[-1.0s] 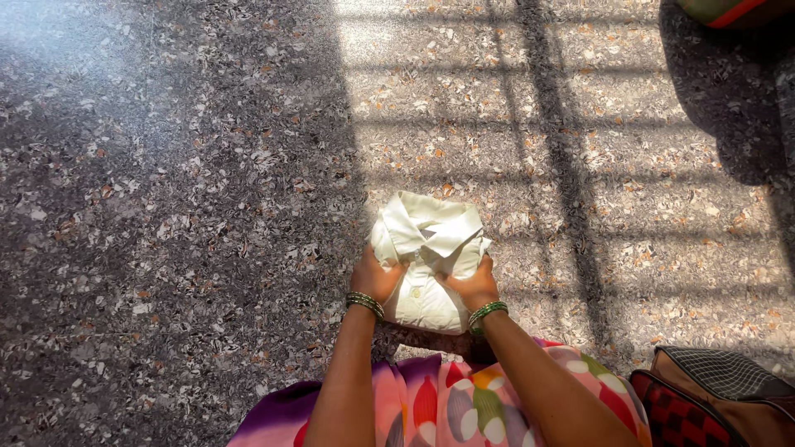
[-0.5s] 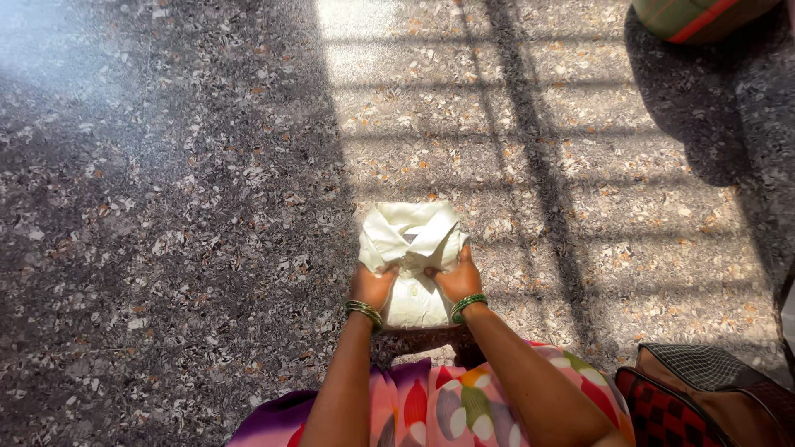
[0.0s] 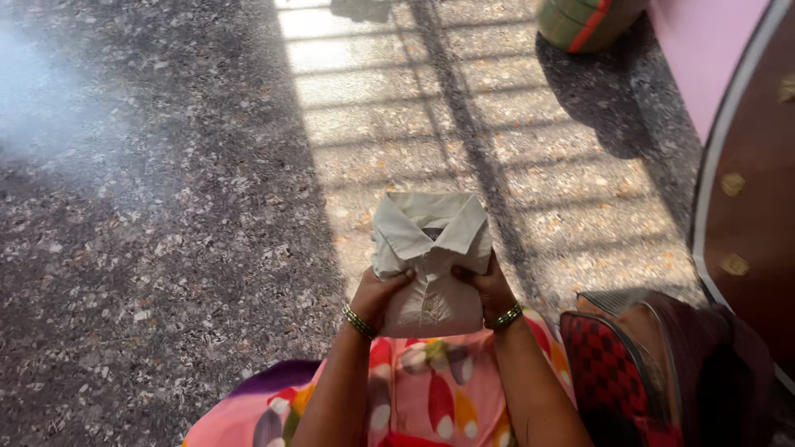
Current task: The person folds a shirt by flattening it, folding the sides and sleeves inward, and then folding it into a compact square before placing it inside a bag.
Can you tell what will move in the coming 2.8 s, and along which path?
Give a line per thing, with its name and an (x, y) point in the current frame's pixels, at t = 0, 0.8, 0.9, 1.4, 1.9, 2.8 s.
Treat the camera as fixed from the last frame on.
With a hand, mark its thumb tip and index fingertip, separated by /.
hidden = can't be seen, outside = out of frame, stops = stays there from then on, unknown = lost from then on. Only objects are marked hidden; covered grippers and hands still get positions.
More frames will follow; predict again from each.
folded white collared shirt: (431, 263) outside outside (669, 373) (734, 392) (654, 348)
brown bag with red checkered pocket: (665, 370) (665, 370) (665, 370) (665, 370) (699, 399) (657, 383)
left hand: (412, 277)/(411, 262) outside outside (664, 387)/(644, 362) (715, 417)/(684, 384) (685, 419)/(637, 387)
right hand: (454, 272)/(467, 236) outside outside (710, 399)/(738, 381) (772, 404)/outside (639, 359)/(661, 333)

